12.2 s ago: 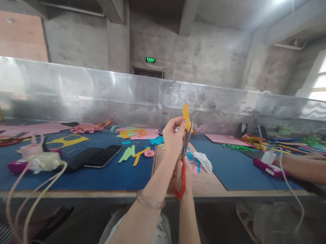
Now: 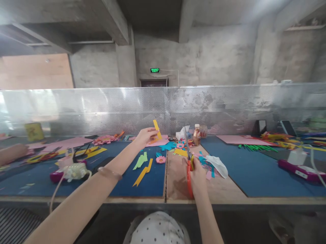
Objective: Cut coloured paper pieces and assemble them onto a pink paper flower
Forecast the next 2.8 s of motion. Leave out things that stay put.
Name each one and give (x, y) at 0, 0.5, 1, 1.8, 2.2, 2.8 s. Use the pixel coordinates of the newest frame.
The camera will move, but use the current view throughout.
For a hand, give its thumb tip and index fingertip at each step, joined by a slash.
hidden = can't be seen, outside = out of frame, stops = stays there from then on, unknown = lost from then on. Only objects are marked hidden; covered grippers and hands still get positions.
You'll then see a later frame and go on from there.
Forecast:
red-handled scissors: (189, 160) (197, 160) (197, 159) stops
yellow paper strip: (157, 129) (195, 114) (195, 118) (196, 123) stops
left hand: (159, 131)/(159, 130) (196, 116)/(193, 116) (197, 121)/(194, 121) (199, 126)/(196, 126) stops

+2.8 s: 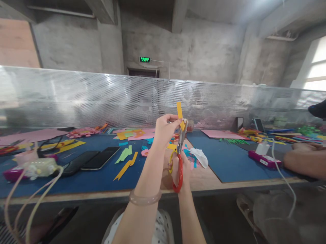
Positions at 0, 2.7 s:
yellow paper strip: (180, 115) (166, 112)
left hand: (184, 119)/(181, 119) (168, 111)/(172, 108)

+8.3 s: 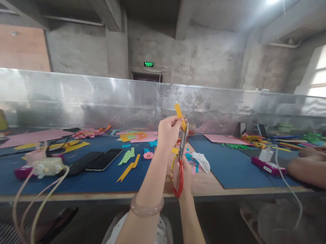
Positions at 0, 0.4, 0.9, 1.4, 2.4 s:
red-handled scissors: (181, 155) (181, 155) (179, 156) (186, 158) (201, 164)
yellow paper strip: (180, 117) (180, 116) (176, 116) (184, 129) (190, 143)
left hand: (184, 119)/(187, 114) (183, 119)/(187, 115) (178, 116)/(180, 113) (187, 130)/(190, 129) (191, 140)/(194, 141)

